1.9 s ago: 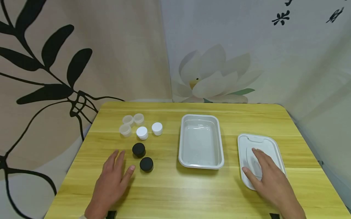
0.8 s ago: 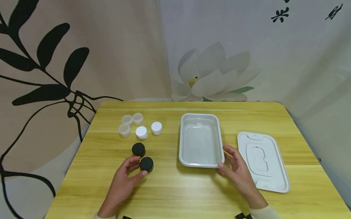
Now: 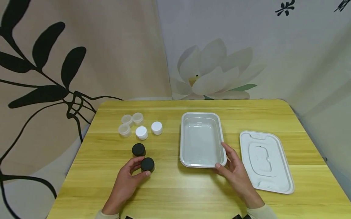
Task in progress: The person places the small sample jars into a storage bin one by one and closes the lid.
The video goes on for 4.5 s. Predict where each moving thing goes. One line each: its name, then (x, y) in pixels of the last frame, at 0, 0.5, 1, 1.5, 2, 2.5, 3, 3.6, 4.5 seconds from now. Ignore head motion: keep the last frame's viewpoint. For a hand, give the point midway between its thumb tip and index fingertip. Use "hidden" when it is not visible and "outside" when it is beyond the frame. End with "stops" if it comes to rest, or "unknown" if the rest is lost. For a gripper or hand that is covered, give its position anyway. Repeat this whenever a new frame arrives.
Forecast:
small black jar: (148, 165) (150, 162) (168, 143) (192, 129) (202, 128) (207, 128) stops
left hand: (145, 163) (147, 161) (165, 142) (188, 128) (199, 127) (204, 128) (202, 130) (204, 125) (198, 122)

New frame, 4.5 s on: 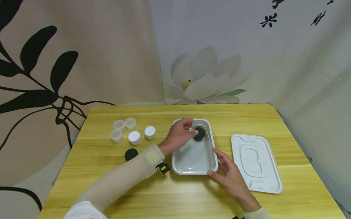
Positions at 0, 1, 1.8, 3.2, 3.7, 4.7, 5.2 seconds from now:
small black jar: (131, 155) (131, 155) (134, 155) (163, 137) (192, 135) (203, 141) (204, 144)
left hand: (192, 125) (126, 136) (126, 154) (157, 136) (187, 134) (198, 141) (199, 143)

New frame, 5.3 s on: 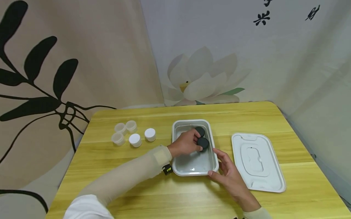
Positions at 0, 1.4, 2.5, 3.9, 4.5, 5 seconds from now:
small white jar: (135, 141) (135, 141) (135, 141) (144, 133) (186, 138) (199, 149)
left hand: (198, 143) (167, 123) (127, 140) (140, 133) (182, 137) (196, 148)

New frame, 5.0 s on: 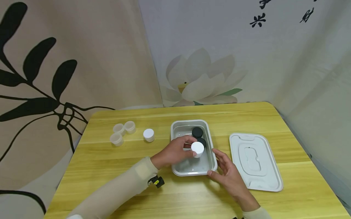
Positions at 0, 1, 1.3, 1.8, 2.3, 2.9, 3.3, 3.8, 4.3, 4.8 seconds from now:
small white jar: (197, 149) (202, 154) stops
left hand: (194, 148) (198, 154) (198, 154) (197, 154) (196, 150) (168, 128) (144, 125) (140, 129) (144, 134) (143, 131)

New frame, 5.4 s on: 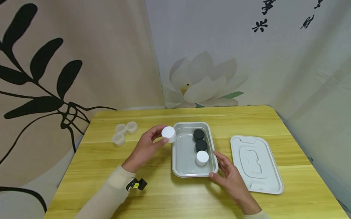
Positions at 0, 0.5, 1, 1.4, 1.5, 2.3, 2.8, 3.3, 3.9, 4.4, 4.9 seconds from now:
small white jar: (168, 134) (197, 153) (205, 164) (206, 166) stops
left hand: (165, 133) (193, 151) (201, 164) (200, 166) (200, 166) (201, 166) (201, 167) (199, 161) (163, 135) (113, 129) (115, 136)

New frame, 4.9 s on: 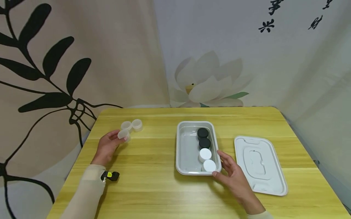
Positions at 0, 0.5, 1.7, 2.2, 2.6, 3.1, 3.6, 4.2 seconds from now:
small translucent jar: (124, 136) (124, 135) (187, 128) (193, 130) (194, 130) (195, 134) hidden hidden
left hand: (120, 133) (121, 133) (185, 127) (190, 130) (191, 131) (186, 137) (187, 139) (187, 133)

